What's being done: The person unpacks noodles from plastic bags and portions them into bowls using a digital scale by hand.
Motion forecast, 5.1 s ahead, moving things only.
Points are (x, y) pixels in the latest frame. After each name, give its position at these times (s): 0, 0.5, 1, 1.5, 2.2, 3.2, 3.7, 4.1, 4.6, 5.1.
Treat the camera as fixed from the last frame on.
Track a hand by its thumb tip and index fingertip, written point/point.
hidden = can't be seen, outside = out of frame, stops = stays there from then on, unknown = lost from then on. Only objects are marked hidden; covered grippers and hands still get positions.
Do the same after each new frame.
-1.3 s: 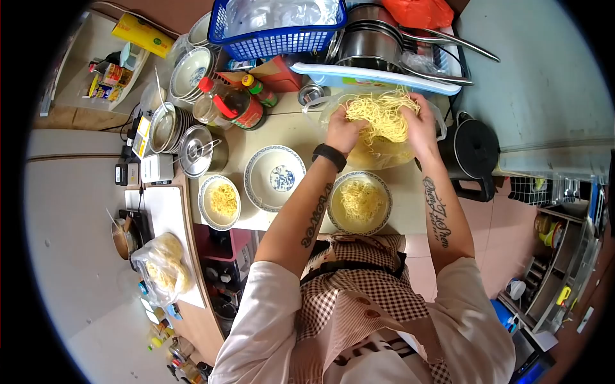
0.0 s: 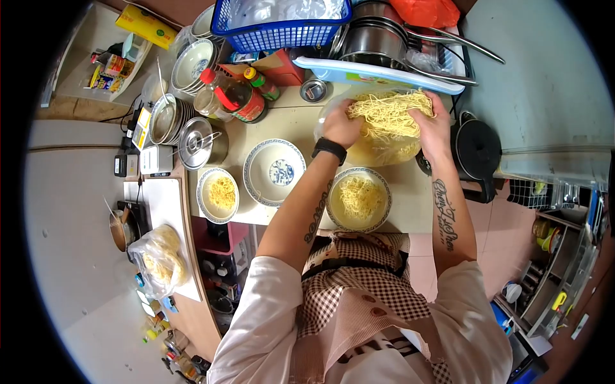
large bunch of yellow noodles: (390, 113) (416, 98) (459, 67) (534, 40) (268, 167) (276, 166) stops
small bunch of yellow noodles: (359, 197) (359, 197) (359, 197) (359, 197) (359, 197) (359, 197) (359, 197) (358, 197) (376, 197) (416, 208)
left hand: (362, 118)/(355, 103) (373, 118)/(369, 105) (365, 127)/(362, 112) (377, 149)/(378, 133) (254, 255)/(253, 248) (245, 189)/(246, 188) (250, 181)/(251, 170) (286, 208)/(287, 198) (347, 214)/(347, 197) (359, 206)/(361, 204)
right hand: (412, 108)/(418, 91) (439, 74)/(438, 50) (503, 33)/(494, 13) unknown

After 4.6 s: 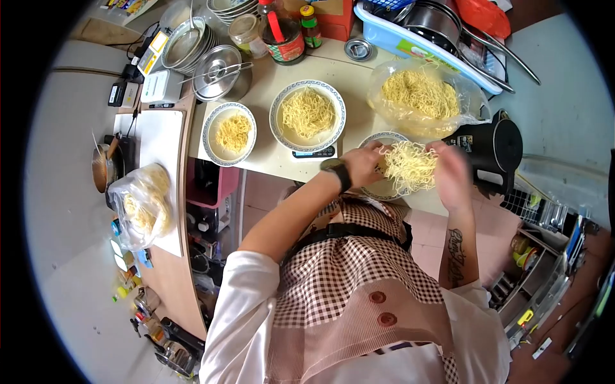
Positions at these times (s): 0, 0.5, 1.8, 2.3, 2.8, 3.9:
small bunch of yellow noodles: (409, 165) (480, 174) (295, 120) (295, 120) (286, 122) (236, 70)
left hand: (380, 175)/(382, 158) (386, 172)/(385, 170) (268, 206)/(268, 199) (264, 205)/(264, 198) (273, 172)/(270, 161) (221, 70)/(217, 53)
right hand: (435, 167)/(426, 151) (525, 166)/(508, 136) (353, 167)/(353, 162) (329, 141)/(330, 129) (296, 125)/(302, 116) (329, 119)/(330, 103)

